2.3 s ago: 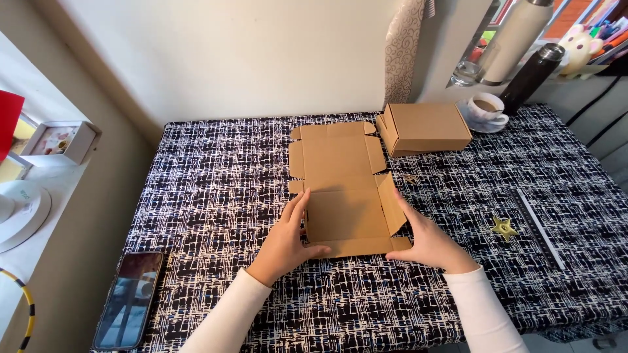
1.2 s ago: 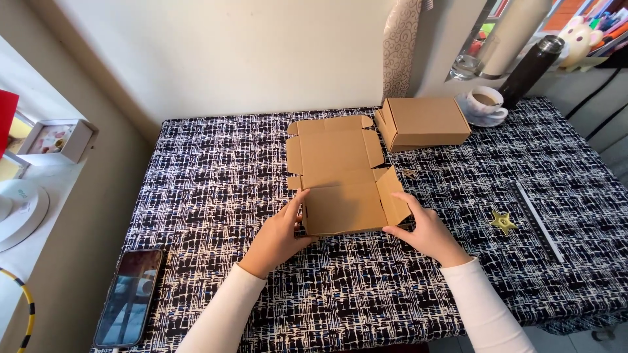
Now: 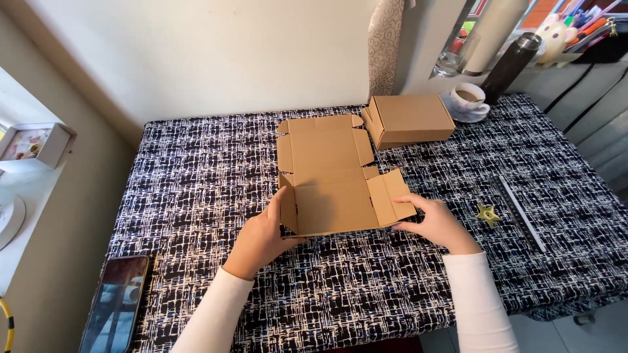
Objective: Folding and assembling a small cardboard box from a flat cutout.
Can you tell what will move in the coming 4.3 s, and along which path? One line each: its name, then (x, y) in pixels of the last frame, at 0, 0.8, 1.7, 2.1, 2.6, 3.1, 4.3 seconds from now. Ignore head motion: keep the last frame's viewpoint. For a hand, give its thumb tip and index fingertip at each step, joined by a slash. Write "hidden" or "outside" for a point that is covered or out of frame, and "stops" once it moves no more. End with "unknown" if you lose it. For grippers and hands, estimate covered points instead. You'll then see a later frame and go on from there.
left hand: (300, 243)/(284, 188) (284, 203)/(262, 193) (282, 206)/(269, 191) (280, 183)/(273, 172) (280, 185)/(275, 167) (287, 189)/(283, 169) (315, 211)/(301, 174)
right hand: (397, 228)/(396, 200) (389, 243)/(387, 206) (381, 195)/(386, 170) (376, 183)/(377, 163) (374, 180)/(373, 161) (370, 183)/(372, 162) (369, 207)/(368, 174)

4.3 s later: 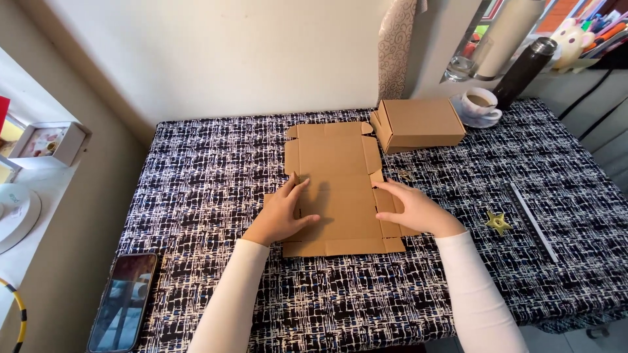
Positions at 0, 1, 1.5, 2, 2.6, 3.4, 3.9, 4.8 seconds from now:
left hand: (321, 217)/(308, 179) (320, 217)/(302, 180) (292, 176)/(284, 170) (293, 159)/(290, 169) (287, 169)/(286, 165) (299, 261)/(286, 169) (304, 246)/(287, 168) (308, 240)/(293, 180)
right hand: (376, 215)/(376, 182) (386, 243)/(391, 236) (367, 258)/(382, 231) (368, 256)/(378, 238) (370, 251)/(378, 234) (370, 234)/(379, 208) (379, 235)/(380, 208) (385, 231)/(392, 162)

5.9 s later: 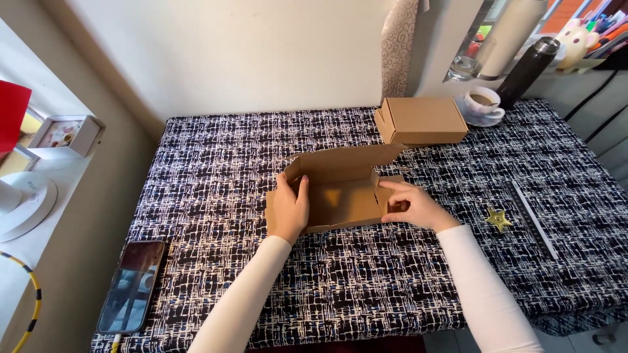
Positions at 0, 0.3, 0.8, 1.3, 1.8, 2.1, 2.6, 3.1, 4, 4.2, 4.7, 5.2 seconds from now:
right hand: (378, 220)/(393, 213) (379, 220)/(388, 214) (383, 202)/(380, 199) (376, 205)/(391, 170) (377, 205)/(390, 168) (376, 205)/(383, 173) (381, 199)/(376, 170) (378, 198)/(381, 179) (373, 185)/(368, 174) (371, 188)/(375, 167) (371, 189)/(382, 158) (369, 190)/(399, 157)

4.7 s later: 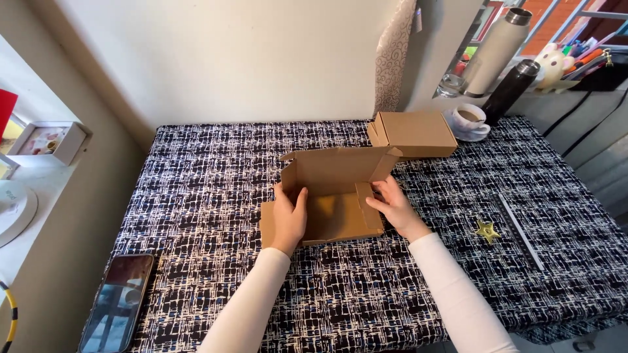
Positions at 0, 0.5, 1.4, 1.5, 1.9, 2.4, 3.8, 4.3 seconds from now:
right hand: (366, 201)/(377, 171) (365, 202)/(394, 170) (371, 236)/(361, 212) (369, 237)/(362, 212) (367, 237)/(361, 219) (368, 239)/(366, 220) (367, 209)/(376, 195) (366, 213)/(375, 207)

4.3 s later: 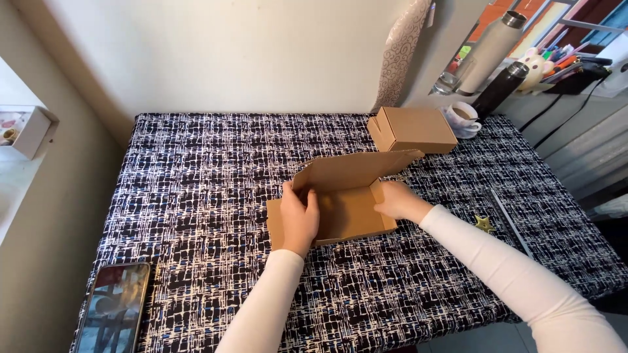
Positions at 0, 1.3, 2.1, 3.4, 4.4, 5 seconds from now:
left hand: (311, 190)/(304, 186) (314, 192)/(308, 189) (317, 190)/(308, 187) (306, 185)/(305, 184) (308, 185)/(305, 184) (291, 194)/(276, 183)
right hand: (374, 210)/(382, 204) (377, 212)/(380, 201) (388, 223)/(393, 207) (383, 197)/(387, 185) (387, 220)/(389, 204) (408, 181)/(444, 165)

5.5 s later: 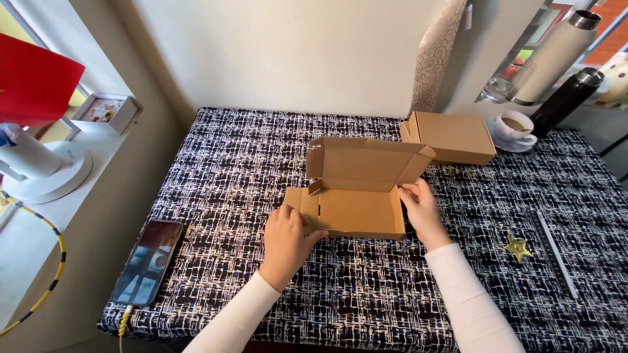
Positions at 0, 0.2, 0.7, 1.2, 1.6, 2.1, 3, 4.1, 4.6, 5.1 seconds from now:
left hand: (326, 236)/(301, 227) (333, 237)/(316, 227) (329, 237)/(316, 213) (320, 228)/(321, 201) (325, 219)/(329, 201) (326, 221)/(294, 197) (342, 219)/(325, 194) (328, 204)/(324, 196) (329, 199)/(320, 196) (331, 205)/(316, 196)
right hand: (400, 190)/(405, 180) (394, 194)/(402, 180) (394, 195)/(403, 180) (393, 194)/(402, 180) (395, 194)/(404, 182) (392, 195)/(402, 180) (396, 194)/(403, 184) (392, 195)/(403, 182) (392, 194)/(404, 181) (333, 203)/(336, 189)

